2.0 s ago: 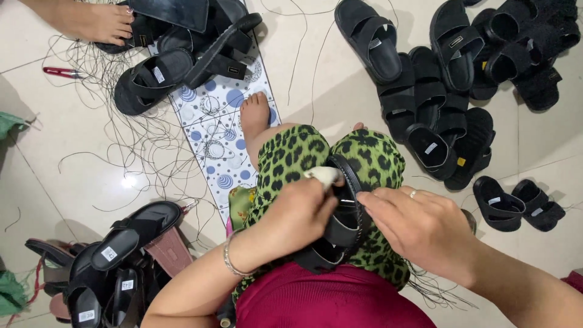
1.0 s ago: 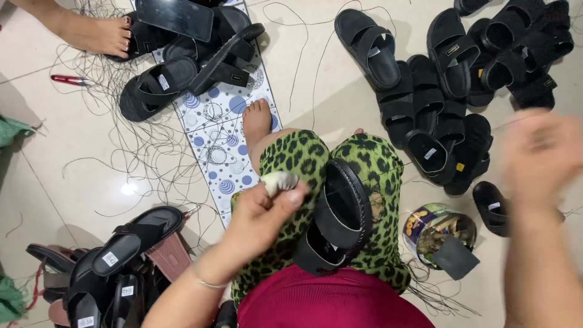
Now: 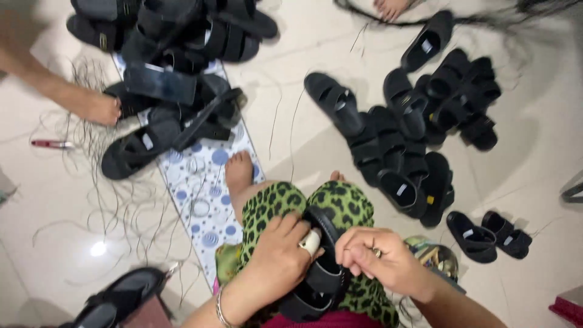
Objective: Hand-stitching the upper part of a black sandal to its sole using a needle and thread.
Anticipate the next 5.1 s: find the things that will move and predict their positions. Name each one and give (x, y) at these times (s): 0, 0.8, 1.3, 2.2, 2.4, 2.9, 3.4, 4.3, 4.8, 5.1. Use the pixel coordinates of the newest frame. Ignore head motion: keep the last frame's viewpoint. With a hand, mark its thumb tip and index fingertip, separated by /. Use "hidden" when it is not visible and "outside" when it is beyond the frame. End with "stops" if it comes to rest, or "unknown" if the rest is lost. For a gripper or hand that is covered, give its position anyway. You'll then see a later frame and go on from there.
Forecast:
black two-strap sandal: (321, 264) (315, 265) (323, 260) (321, 239) (321, 239) (321, 251) (327, 255) (327, 238) (319, 234) (319, 234)
stitching awl needle: (375, 252) (371, 239) (368, 231) (407, 220) (398, 227) (375, 245) (355, 249) (343, 249) (335, 244) (335, 243)
black stitching thread: hidden hidden hidden (258, 266) (277, 265) (325, 260) (327, 257) (330, 251) stops
left hand: (317, 247)/(315, 230) (258, 224)/(268, 240) (254, 234)/(264, 241) (194, 244)/(174, 235) (273, 229)/(266, 209) (322, 240)/(335, 216) (330, 233)/(329, 225) (318, 262)/(322, 245) (284, 248)/(282, 248) (282, 237)/(279, 239)
right hand: (352, 247)/(345, 264) (356, 224)/(356, 244) (336, 239)/(333, 207) (393, 229)/(401, 189) (379, 253)/(359, 233) (377, 260)/(346, 242) (364, 251)/(358, 236) (352, 251)/(351, 236) stops

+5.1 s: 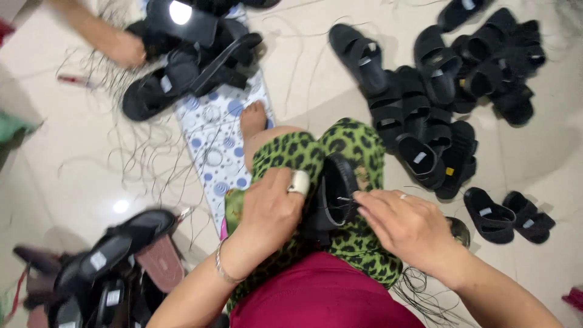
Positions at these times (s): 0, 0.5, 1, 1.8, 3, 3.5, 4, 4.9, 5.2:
black two-strap sandal: (333, 197) (333, 197) (340, 206) (343, 198) (332, 197) (332, 197) (332, 197) (342, 187) (342, 201)
stitching awl needle: (348, 200) (345, 206) (370, 210) (408, 215) (408, 213) (438, 184) (388, 203) (352, 198) (350, 205)
black stitching thread: (341, 204) hidden hidden (377, 216) (373, 217) (337, 202) (335, 202) hidden hidden
left hand: (295, 188)/(293, 189) (337, 251)/(338, 245) (323, 222)/(333, 203) (333, 199)/(331, 177) (191, 133)/(222, 142) (226, 186)/(229, 186) (319, 199)/(290, 158) (344, 228)/(348, 214) (330, 214)/(340, 200)
right hand: (366, 205)/(363, 191) (363, 215)/(358, 198) (397, 233)/(372, 209) (386, 223)/(383, 231) (384, 213)/(374, 229) (423, 200)/(420, 163) (398, 223)/(365, 200) (369, 206)/(362, 188) (364, 210)/(364, 196)

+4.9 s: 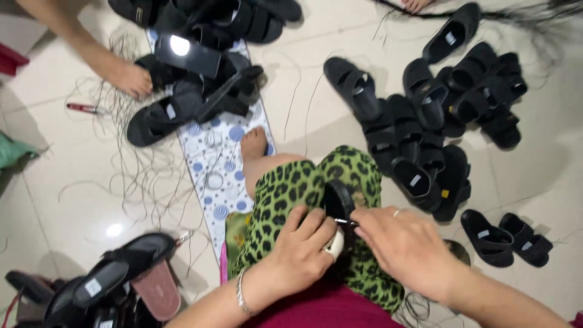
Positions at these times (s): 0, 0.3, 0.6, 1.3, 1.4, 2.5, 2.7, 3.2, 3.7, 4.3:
black two-strap sandal: (339, 211) (339, 225) (337, 237) (342, 235) (333, 231) (336, 224) (336, 224) (336, 224) (339, 232) (337, 225)
stitching awl needle: (348, 222) (346, 229) (432, 244) (403, 242) (409, 250) (385, 255) (441, 273) (397, 247) (373, 249) (541, 175)
black stitching thread: hidden hidden hidden hidden hidden (352, 249) (355, 248) (365, 246) hidden hidden
left hand: (341, 252)/(345, 238) (327, 237)/(337, 224) (324, 241)/(330, 204) (329, 240)/(331, 216) (318, 234)/(325, 217) (299, 223)/(301, 211) (294, 219)/(297, 206) (268, 204)/(266, 189) (332, 242)/(347, 209) (291, 258)/(269, 274)
right hand: (365, 230)/(358, 212) (360, 234)/(360, 221) (411, 260)/(392, 221) (383, 248)/(381, 237) (384, 252)/(384, 257) (356, 254)/(362, 239) (411, 269)/(415, 282) (373, 247)/(368, 246) (351, 246)/(342, 233) (522, 165)/(526, 162)

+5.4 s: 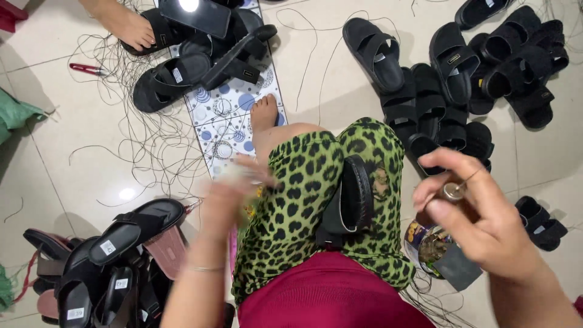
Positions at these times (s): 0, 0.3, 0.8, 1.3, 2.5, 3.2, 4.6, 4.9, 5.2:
black two-strap sandal: (348, 200) (348, 200) (364, 195) (356, 184) (349, 204) (348, 204) (348, 204) (362, 195) (360, 206)
stitching awl needle: (453, 190) (408, 205) (413, 208) (365, 198) (424, 239) hidden (409, 202) (409, 199) (376, 192)
black stitching thread: (423, 202) (294, 195) hidden hidden (379, 233) hidden hidden hidden hidden
left hand: (253, 192)/(260, 179) (210, 167)/(198, 151) (370, 213)/(360, 159) (356, 234)/(360, 223) (326, 198)/(344, 181) (313, 244)/(298, 250) (335, 192)/(323, 154) (372, 213)/(356, 159) (371, 211)/(361, 170)
right hand: (428, 213)/(427, 165) (408, 223)/(383, 198) (415, 220)/(390, 187) (383, 206)/(377, 186) (398, 239)/(394, 251) (521, 164)/(531, 145) (414, 221)/(381, 198) (422, 220)/(386, 183) (389, 201)/(380, 181)

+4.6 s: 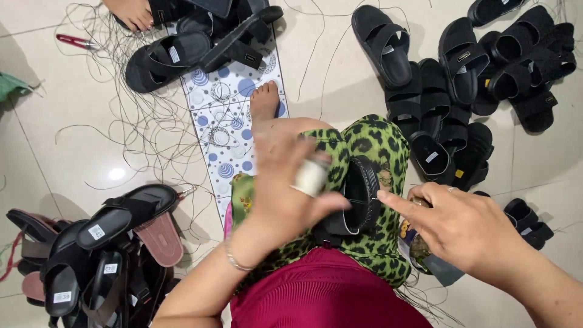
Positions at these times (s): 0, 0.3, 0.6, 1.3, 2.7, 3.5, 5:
black two-strap sandal: (355, 199) (368, 191) (365, 202) (371, 190) (347, 204) (347, 204) (368, 193)
stitching awl needle: (415, 200) (417, 198) (383, 188) (418, 198) (454, 190) (423, 177) (376, 187)
left hand: (343, 186)/(333, 146) (378, 210)/(366, 153) (378, 208)/(371, 165) (355, 202)/(361, 176) (321, 211)/(324, 187) (230, 126)/(263, 134) (380, 207)/(368, 161)
right hand: (418, 220)/(387, 195) (428, 220)/(395, 180) (395, 198)/(388, 177) (433, 223)/(403, 186) (448, 175)/(449, 195) (413, 178)/(406, 205) (390, 193)/(392, 178)

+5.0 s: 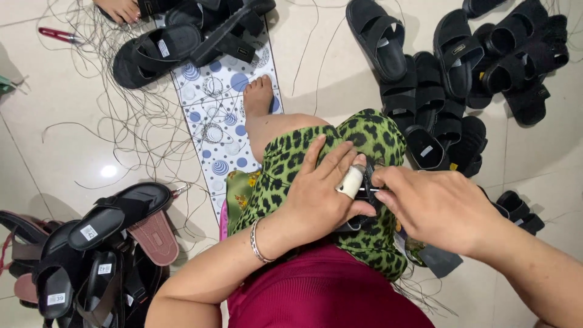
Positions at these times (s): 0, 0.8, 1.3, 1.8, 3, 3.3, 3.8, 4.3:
black two-strap sandal: (364, 195) (363, 203) (354, 197) (357, 210) stops
stitching awl needle: (372, 190) (431, 208) (478, 223) (411, 216) (428, 229) (422, 206) (413, 207) (405, 209)
black stitching thread: hidden (406, 205) (418, 190) hidden (391, 210) (386, 213) hidden hidden
left hand: (376, 209)/(364, 163) (350, 199)/(359, 178) (336, 186)/(340, 166) (341, 202)/(355, 182) (332, 182)/(308, 202) (329, 198)/(330, 203) (331, 217)/(342, 194) (276, 201)/(309, 195)
right hand: (386, 195)/(388, 180) (463, 231)/(421, 199) (441, 236)/(443, 238) (388, 218)/(380, 204) (393, 220)/(394, 227) (399, 212)/(398, 225) (397, 180)/(398, 189) (381, 200)/(372, 175)

